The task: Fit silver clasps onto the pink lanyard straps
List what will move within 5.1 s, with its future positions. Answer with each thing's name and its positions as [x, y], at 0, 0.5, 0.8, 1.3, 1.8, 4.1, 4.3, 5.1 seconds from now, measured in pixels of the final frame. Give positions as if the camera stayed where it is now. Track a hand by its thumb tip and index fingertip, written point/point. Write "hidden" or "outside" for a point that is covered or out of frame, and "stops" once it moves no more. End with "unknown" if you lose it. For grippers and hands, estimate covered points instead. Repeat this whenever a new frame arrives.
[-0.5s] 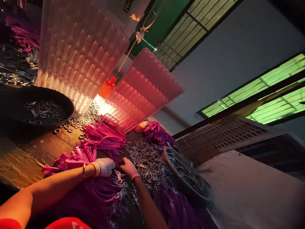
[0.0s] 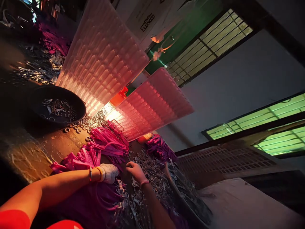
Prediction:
silver clasp: hidden hidden hidden [127, 169] [128, 180] [136, 174] [133, 180] [124, 175]
pink lanyard strap: hidden hidden hidden hidden hidden [123, 141] [107, 172] [110, 181]
right hand: [121, 159]/[121, 157] [117, 120]/[117, 118] [132, 149]/[132, 149] [129, 167]/[129, 166] [138, 174]/[135, 168] [140, 175]/[136, 169] [139, 172]/[136, 165] [124, 180]/[125, 171]

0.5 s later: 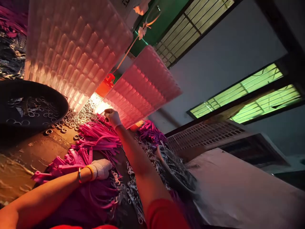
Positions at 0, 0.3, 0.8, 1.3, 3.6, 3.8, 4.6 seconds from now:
silver clasp: hidden hidden [121, 161] [122, 174] [129, 167] [127, 173] [117, 171]
pink lanyard strap: hidden hidden hidden hidden [113, 135] [98, 173] [102, 182]
right hand: [104, 113]/[104, 111] [124, 141]/[123, 141] [123, 158]/[123, 157] [131, 165]/[128, 160] [133, 167]/[129, 161] [131, 164]/[128, 158] [117, 175]/[118, 166]

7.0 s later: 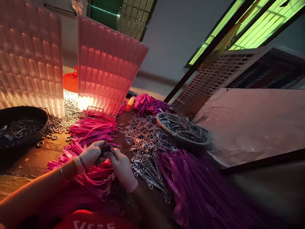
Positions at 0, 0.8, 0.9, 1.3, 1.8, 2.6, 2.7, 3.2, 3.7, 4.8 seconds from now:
silver clasp: [109, 151] [106, 151] [104, 154] [105, 161] [110, 161] [109, 160] [110, 159] [110, 173] hidden hidden
pink lanyard strap: [88, 173] [87, 174] [87, 176] [91, 178] [93, 178] [96, 175] [94, 176] [93, 182] hidden hidden
silver clasp: hidden hidden hidden hidden hidden hidden hidden hidden [132, 149] [108, 176]
left hand: [105, 149]/[108, 151] [102, 148]/[101, 152] [101, 154]/[99, 158] [100, 164]/[102, 167] [100, 167]/[102, 171] [106, 162]/[105, 167] [104, 160]/[104, 160] [100, 155]/[103, 159] [91, 162]/[95, 160] [104, 167]/[101, 166]
right hand: [110, 153]/[108, 154] [108, 152]/[105, 148] [107, 155]/[104, 152] [106, 162]/[105, 151] [104, 168]/[108, 165] [109, 164]/[108, 161] [109, 169]/[110, 166] [133, 151]/[132, 151] [132, 152]/[131, 151] [105, 162]/[103, 164]

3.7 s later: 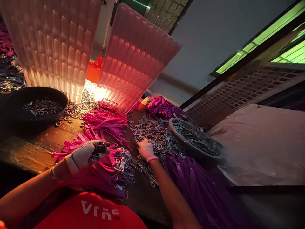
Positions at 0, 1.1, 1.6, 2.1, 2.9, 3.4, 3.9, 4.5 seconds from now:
silver clasp: [138, 145] [116, 163] [127, 145] [125, 147] [112, 149] [113, 152] [117, 162] hidden
pink lanyard strap: hidden hidden hidden hidden [101, 160] [100, 164] [104, 142] [107, 163]
left hand: [105, 147]/[108, 146] [117, 153]/[114, 152] [128, 124]/[126, 126] unknown
right hand: [139, 147]/[138, 146] [118, 149]/[115, 151] [134, 143]/[129, 143] [135, 144]/[131, 139] [118, 150]/[115, 148] [111, 158]/[114, 156] [140, 156]/[139, 153] [143, 152]/[141, 152]

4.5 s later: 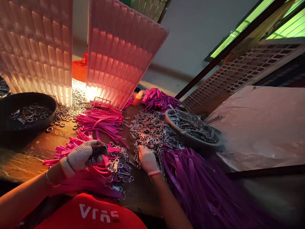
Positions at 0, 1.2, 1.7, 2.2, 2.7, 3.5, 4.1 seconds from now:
silver clasp: [137, 153] [109, 166] [124, 142] [128, 140] [113, 141] [108, 151] [116, 161]
pink lanyard strap: hidden hidden hidden [106, 119] [97, 157] [96, 165] [100, 161]
left hand: [105, 148]/[105, 148] [107, 159]/[106, 159] unknown
right hand: [140, 149]/[138, 149] [112, 158]/[112, 163] [125, 141]/[121, 142] [133, 141]/[129, 138] [114, 144]/[111, 141] [105, 158]/[107, 155] [141, 140]/[139, 140]

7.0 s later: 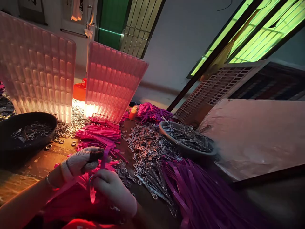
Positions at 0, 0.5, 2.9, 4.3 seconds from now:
silver clasp: [91, 181] [111, 180] [111, 184] hidden
pink lanyard strap: [103, 160] [101, 175] [90, 167] hidden
left hand: [103, 156]/[104, 153] [103, 161]/[103, 160] [74, 158]/[82, 155] [106, 172]/[105, 172]
right hand: [94, 180]/[94, 189] [112, 162]/[108, 157] [118, 177]/[122, 179] [112, 170]/[109, 170]

